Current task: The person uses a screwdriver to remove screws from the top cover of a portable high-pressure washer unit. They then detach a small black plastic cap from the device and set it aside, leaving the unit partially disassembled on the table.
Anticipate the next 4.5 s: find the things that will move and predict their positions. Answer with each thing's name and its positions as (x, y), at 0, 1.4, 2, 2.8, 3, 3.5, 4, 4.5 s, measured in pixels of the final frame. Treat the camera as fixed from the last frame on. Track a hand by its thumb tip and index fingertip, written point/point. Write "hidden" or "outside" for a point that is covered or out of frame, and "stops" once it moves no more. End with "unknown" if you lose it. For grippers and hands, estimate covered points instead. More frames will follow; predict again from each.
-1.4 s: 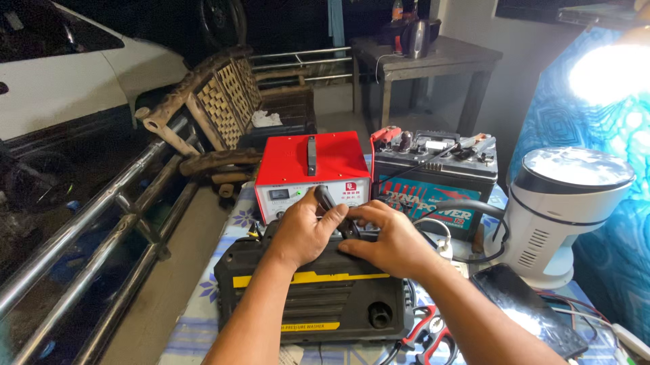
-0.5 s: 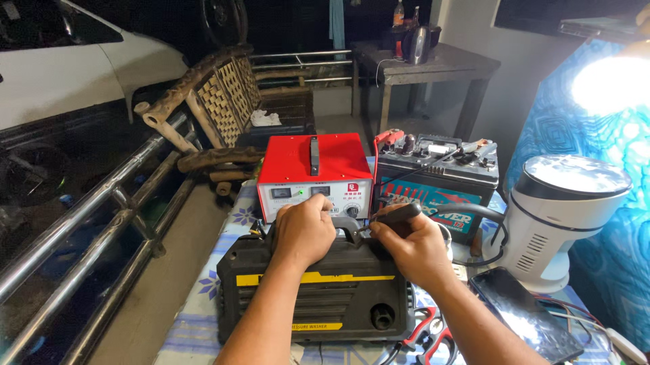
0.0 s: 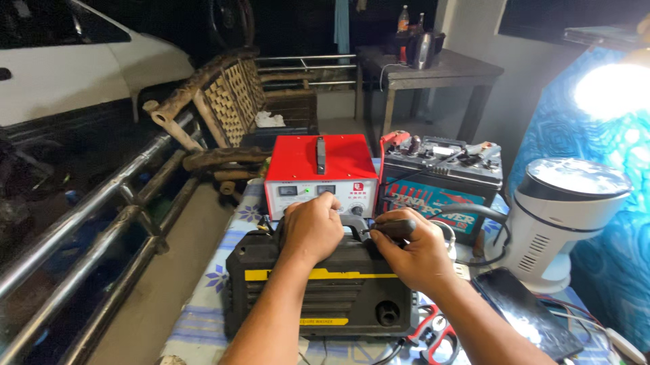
black-handled screwdriver: (392, 229) (361, 247) (363, 270) (374, 276) (365, 272) (371, 272) stops
black and yellow portable pressure washer: (320, 284) (322, 284) (329, 290) (331, 299) stops
left hand: (333, 209)/(337, 205) (380, 257)/(369, 227) (374, 270)/(370, 256) (375, 289)/(366, 283) (367, 284)/(355, 282) (369, 291)/(359, 281) (372, 296)/(367, 269) (371, 298)/(367, 269)
right hand: (375, 235)/(380, 225) (364, 257)/(361, 231) (370, 239)/(363, 222) (372, 238)/(359, 226) stops

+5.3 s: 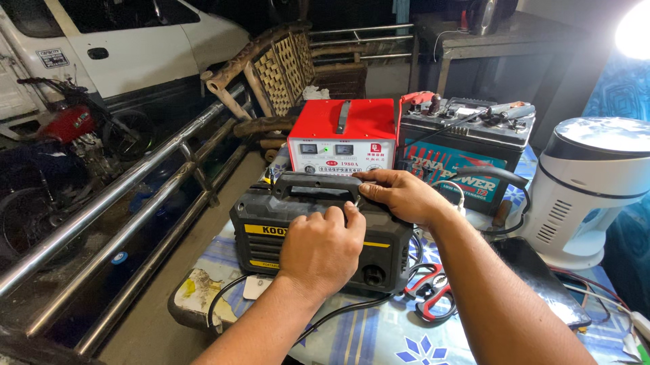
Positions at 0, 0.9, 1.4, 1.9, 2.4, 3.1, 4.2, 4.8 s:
left hand: (348, 230)/(349, 207) (350, 215)/(346, 221) (357, 217)/(347, 213) (363, 210)/(356, 198) (350, 210)/(345, 195) (364, 210)/(357, 200) (348, 212)/(338, 213) (354, 203)/(341, 217)

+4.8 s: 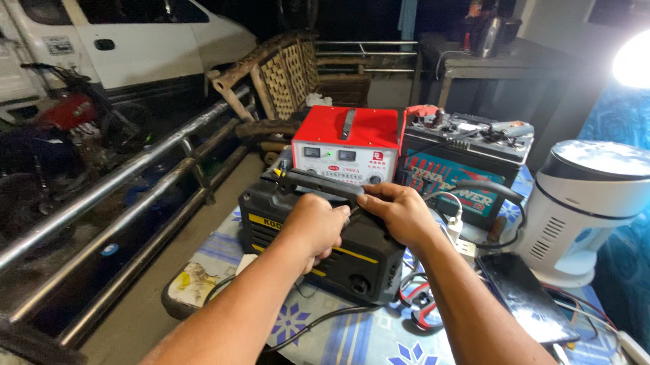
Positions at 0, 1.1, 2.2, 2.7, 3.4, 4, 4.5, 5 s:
left hand: (352, 210)/(338, 224) (335, 224)/(327, 216) (346, 226)/(336, 211) (344, 218)/(329, 207) (345, 228)/(335, 210) (345, 218)/(336, 209) (343, 208)/(327, 221) (345, 208)/(333, 220)

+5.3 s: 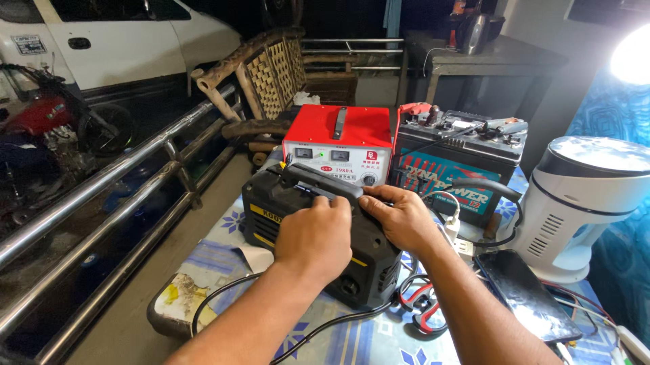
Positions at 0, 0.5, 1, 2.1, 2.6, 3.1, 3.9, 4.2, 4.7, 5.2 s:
black-handled screwdriver: (341, 215) (341, 215) (340, 220) (338, 220) (277, 187) (281, 180) (289, 182) (292, 183) (296, 180) (269, 185)
black and yellow portable pressure washer: (319, 239) (318, 239) (319, 239) (318, 241) (315, 246) (316, 248) (319, 246) (317, 243) (320, 226) (329, 218)
left hand: (340, 227)/(337, 214) (343, 217)/(321, 213) (340, 204)/(332, 231) (343, 219)/(334, 232) (303, 179)/(312, 179) (315, 180)/(317, 182) (316, 182)/(318, 188) (315, 180)/(320, 189) (310, 181)/(306, 187) (279, 187)/(270, 188)
right hand: (363, 199)/(362, 195) (361, 199)/(360, 196) (361, 201)/(361, 196) (360, 203)/(358, 198) (352, 201)/(354, 197) (334, 190)/(331, 200) (351, 185)/(350, 182) (369, 250)/(392, 196) (372, 229)/(385, 190) (375, 219)/(396, 186)

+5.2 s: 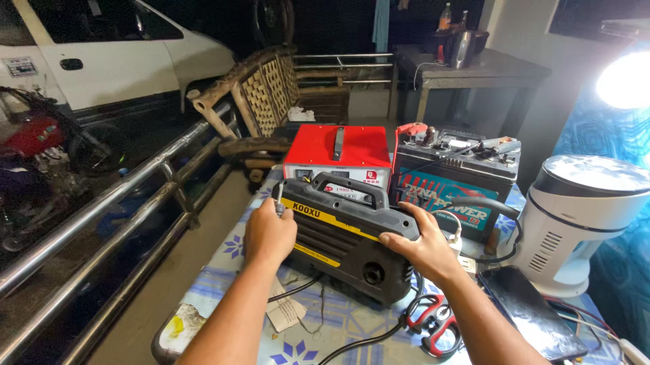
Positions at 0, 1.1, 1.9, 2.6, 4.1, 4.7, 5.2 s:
black-handled screwdriver: (279, 207) (261, 219) (317, 207) (377, 195) (354, 234) (384, 244) (395, 220)
black and yellow portable pressure washer: (340, 238) (348, 238) (344, 239) (344, 251) (347, 218) stops
left hand: (290, 209)/(280, 209) (273, 216)/(268, 221) (321, 195)/(308, 191) (385, 199)/(372, 193) (360, 242)/(346, 237) (374, 240)/(379, 234) (405, 231)/(401, 219)
right hand: (386, 239)/(405, 205) (399, 242)/(411, 199) (395, 239)/(414, 192) (413, 210)/(406, 208) (407, 233)/(418, 221) (406, 255)/(419, 232) (406, 251)/(414, 228)

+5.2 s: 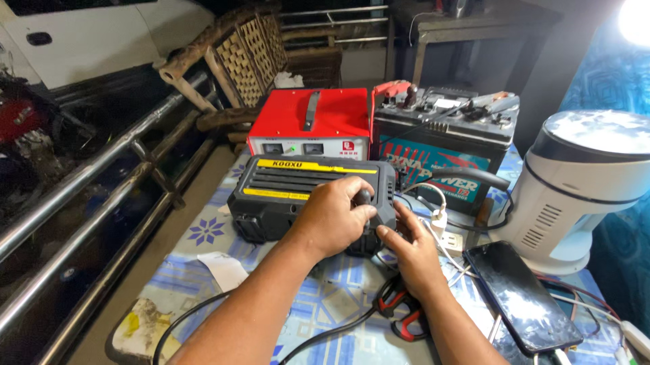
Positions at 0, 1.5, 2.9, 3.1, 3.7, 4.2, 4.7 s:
black-handled screwdriver: (363, 198) (352, 202) (350, 194) (348, 194) (350, 198) (354, 198) (358, 198)
black and yellow portable pressure washer: (313, 201) (308, 201) (303, 192) stops
left hand: (373, 211)/(370, 196) (361, 212)/(354, 194) (358, 209)/(353, 192) (358, 210)/(351, 190) (356, 214)/(352, 196) stops
right hand: (382, 231)/(393, 204) (389, 220)/(390, 205) (391, 218)/(391, 202) (383, 215)/(387, 197) (357, 228)/(363, 214) (355, 231)/(363, 214) (363, 233)/(366, 215)

